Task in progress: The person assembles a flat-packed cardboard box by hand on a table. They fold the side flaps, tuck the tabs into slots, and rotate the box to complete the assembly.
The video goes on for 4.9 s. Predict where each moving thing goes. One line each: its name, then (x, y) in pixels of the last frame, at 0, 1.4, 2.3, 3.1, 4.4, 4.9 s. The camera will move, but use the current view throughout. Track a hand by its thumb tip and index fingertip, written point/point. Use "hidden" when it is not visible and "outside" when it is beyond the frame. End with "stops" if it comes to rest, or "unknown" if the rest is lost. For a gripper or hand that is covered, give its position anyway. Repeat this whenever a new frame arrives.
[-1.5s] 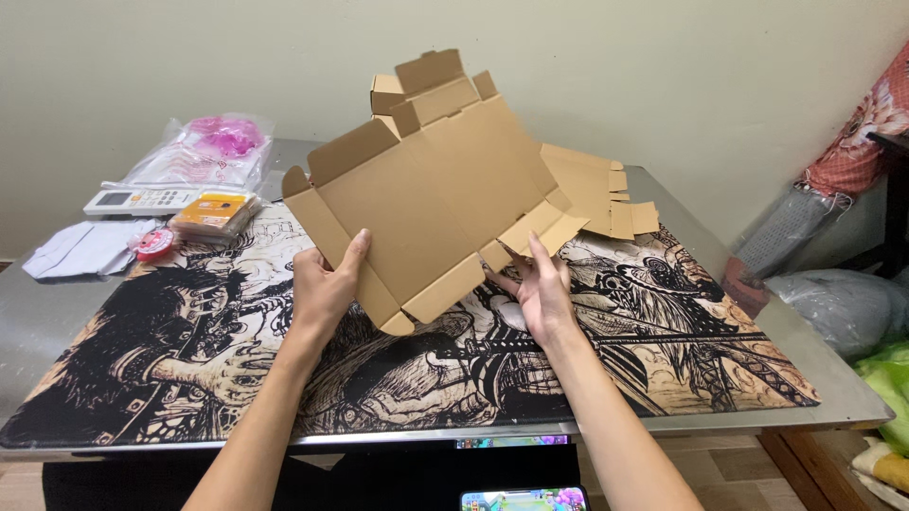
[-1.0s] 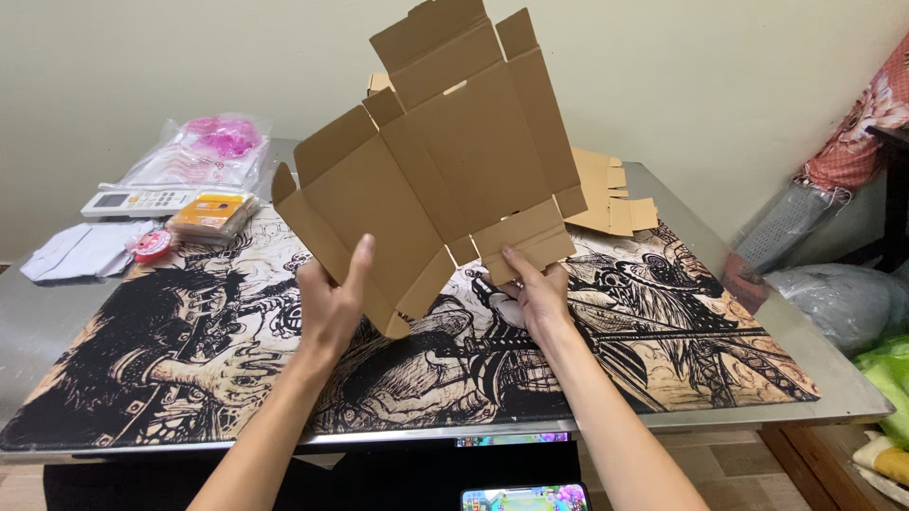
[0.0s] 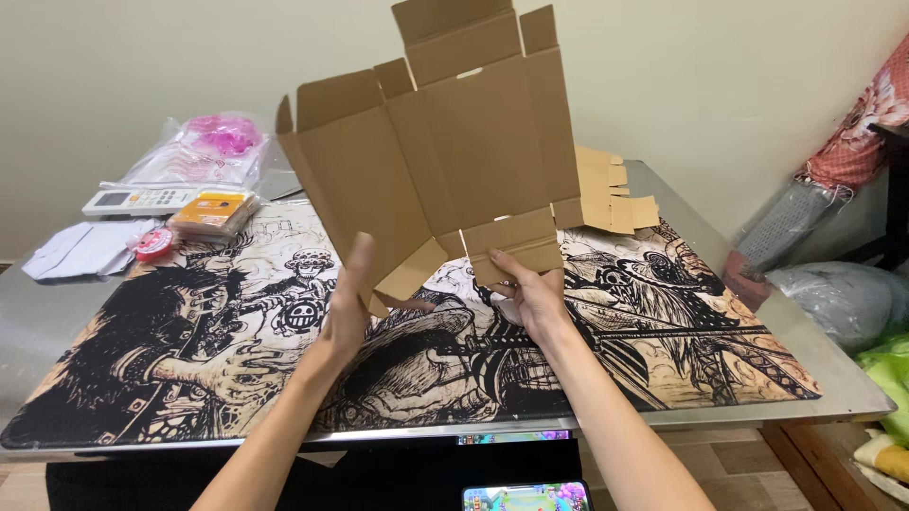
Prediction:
brown cardboard mailer box: (433, 168) (435, 177) (367, 179) (337, 188) (338, 185) (336, 193)
left hand: (368, 258)/(368, 231) (484, 307)/(445, 262) (441, 270)/(397, 239) (405, 256)/(373, 251) (396, 251)/(398, 274) (411, 262)/(363, 254)
right hand: (487, 260)/(512, 245) (475, 268)/(485, 246) (476, 260)/(470, 257) (470, 271)/(463, 264) (464, 281)/(456, 278) (479, 254)/(468, 260)

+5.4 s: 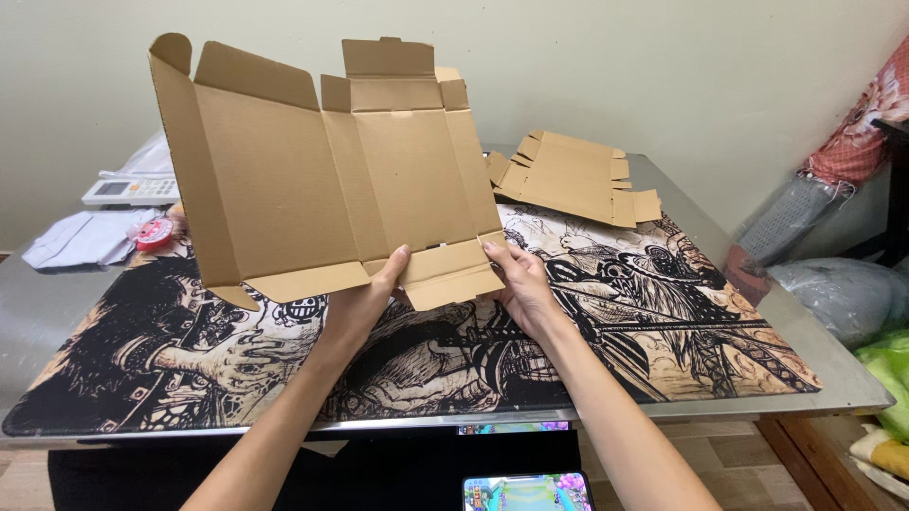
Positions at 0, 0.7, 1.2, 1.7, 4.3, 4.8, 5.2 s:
left hand: (404, 259)/(380, 249) (403, 261)/(379, 253) (412, 261)/(386, 250) (407, 262)/(383, 253) (407, 257)/(399, 254) stops
right hand: (486, 248)/(479, 248) (484, 249)/(477, 248) (483, 250)/(476, 248) (483, 249)/(477, 248) outside/(568, 475) (565, 437)/(568, 453) (474, 497)/(489, 462)

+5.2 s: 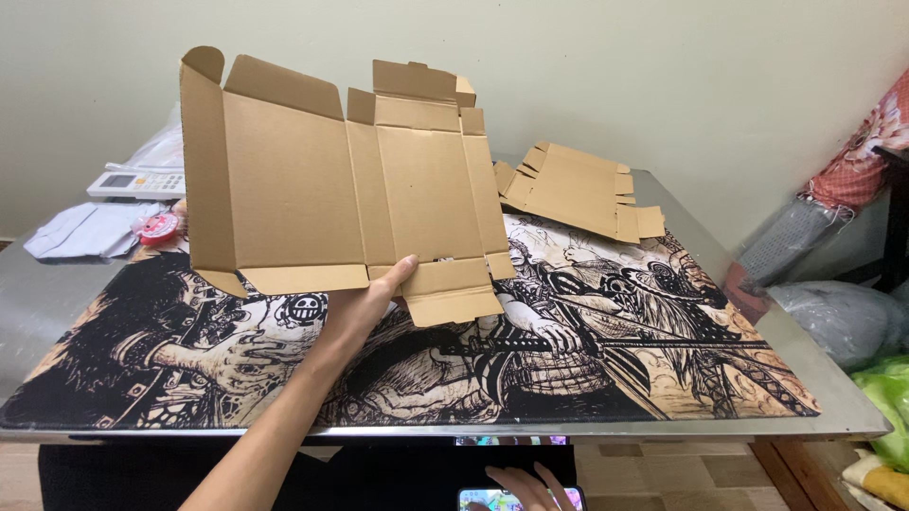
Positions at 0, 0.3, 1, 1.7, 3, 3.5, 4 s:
left hand: (414, 263)/(410, 260) (413, 263)/(403, 255) (430, 275)/(385, 249) (412, 265)/(403, 260) (414, 268)/(407, 267) (429, 275)/(382, 248) (413, 267)/(409, 263)
right hand: (470, 507)/(487, 472) (478, 497)/(492, 464) (513, 500)/(529, 470) (497, 492)/(507, 464) (468, 497)/(493, 465) unknown

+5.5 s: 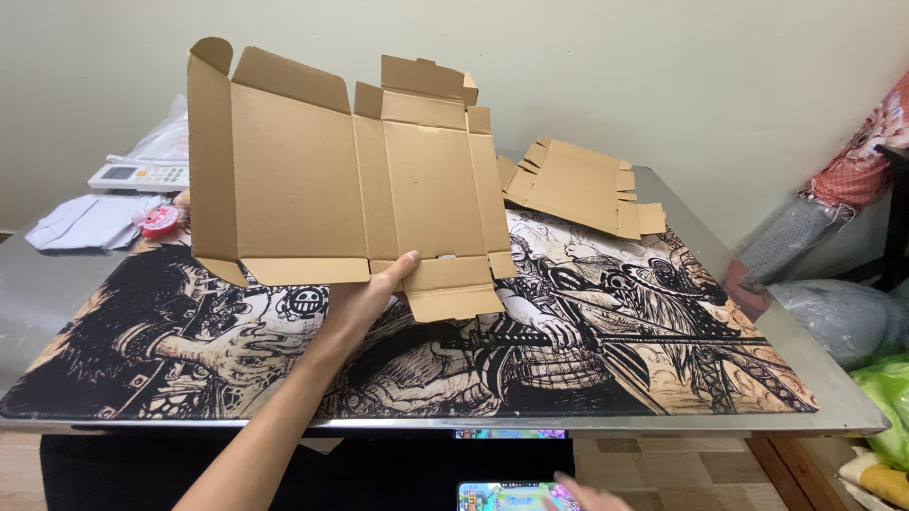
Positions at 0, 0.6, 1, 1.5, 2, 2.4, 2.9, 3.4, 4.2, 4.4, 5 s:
brown cardboard mailer box: (375, 189) (390, 196) (397, 201) (419, 221) (407, 213) (416, 208) (409, 203) (420, 203) stops
left hand: (432, 268)/(385, 242) (441, 275)/(398, 255) (451, 289)/(402, 264) (453, 281)/(427, 253) (412, 247)/(397, 231) (427, 257)/(392, 227) (427, 270)/(400, 246) (440, 274)/(400, 242) (436, 278)/(406, 267) (428, 289)/(421, 299) (411, 290)/(402, 279)
right hand: outside/(551, 477) (504, 290)/(501, 288) (515, 282)/(508, 291) (525, 279)/(529, 254) (532, 283)/(538, 250) (534, 283)/(544, 256) (507, 280)/(514, 246) (512, 282)/(528, 249) (526, 276)/(543, 250) (522, 280)/(539, 248) (521, 284)/(537, 251)

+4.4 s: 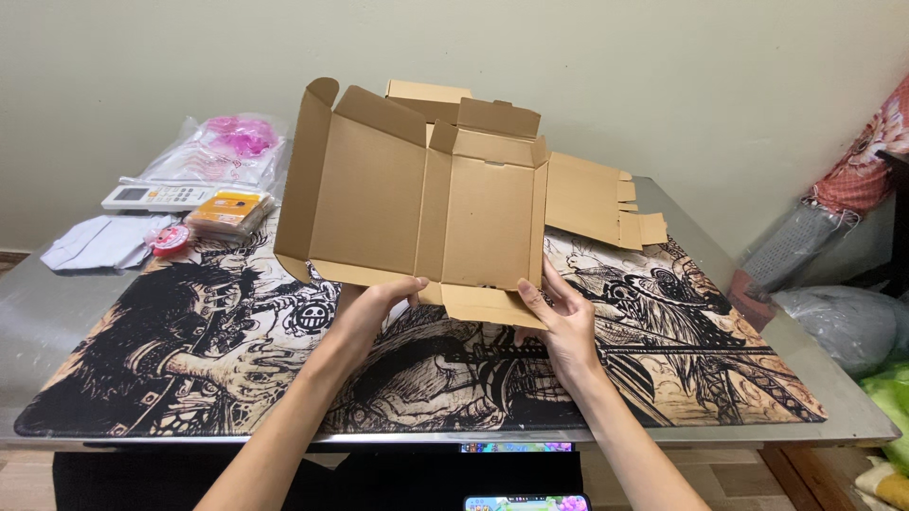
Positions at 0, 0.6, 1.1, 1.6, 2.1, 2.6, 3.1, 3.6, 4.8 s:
brown cardboard mailer box: (433, 216) (427, 215) (429, 222) (428, 222) (448, 222) (451, 216) (444, 198) (438, 171) (417, 193)
left hand: (431, 302)/(424, 311) (415, 303)/(406, 292) (424, 322)/(400, 287) (433, 300)/(421, 277) (435, 299)/(430, 280) (449, 279)/(443, 267) (417, 257)/(420, 242) (425, 242)/(428, 235) (417, 264)/(418, 281)
right hand: (524, 291)/(541, 260) (523, 296)/(538, 263) (505, 304)/(535, 255) (502, 307)/(534, 256) (503, 306)/(523, 264) (501, 307)/(520, 265) (521, 286)/(524, 262) (526, 225)/(529, 218) (416, 286)/(450, 243)

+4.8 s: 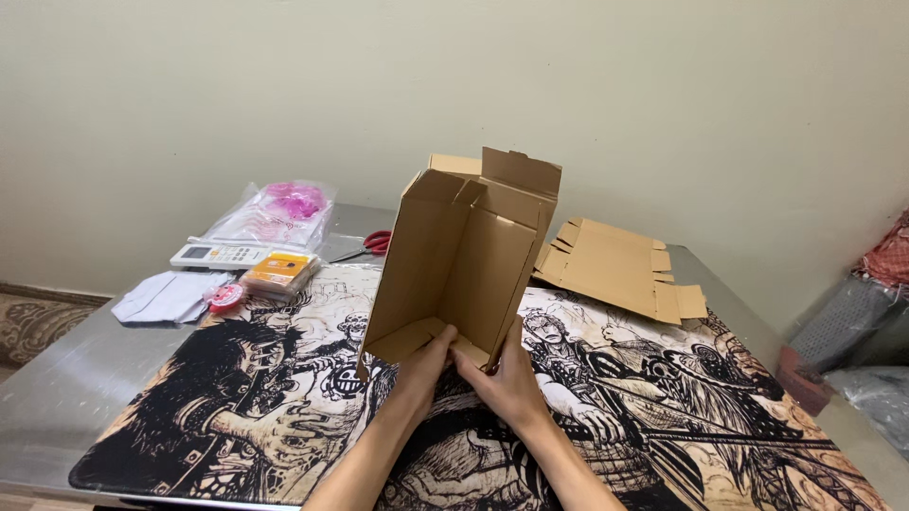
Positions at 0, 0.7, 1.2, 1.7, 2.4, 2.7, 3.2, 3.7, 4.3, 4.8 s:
brown cardboard mailer box: (459, 267) (479, 260) (499, 277) (509, 304) (516, 341) (546, 316) (551, 286) (551, 287) (551, 273) (541, 264)
left hand: (455, 335)/(455, 350) (465, 327)/(465, 325) (452, 331)/(427, 300) (431, 309)/(428, 327) (446, 315)/(452, 310) (409, 299)/(439, 310) (493, 364)/(485, 315) (474, 350)/(507, 329) (496, 352)/(491, 337) (513, 364)/(503, 327)
right hand: (455, 359)/(488, 316) (470, 340)/(498, 306) (486, 345)/(479, 334) (464, 403)/(476, 397) (577, 390)/(557, 343) (587, 340)/(559, 326) (560, 328)/(569, 321) (566, 329)/(561, 327) (600, 320)/(546, 311) (555, 319)/(537, 312)

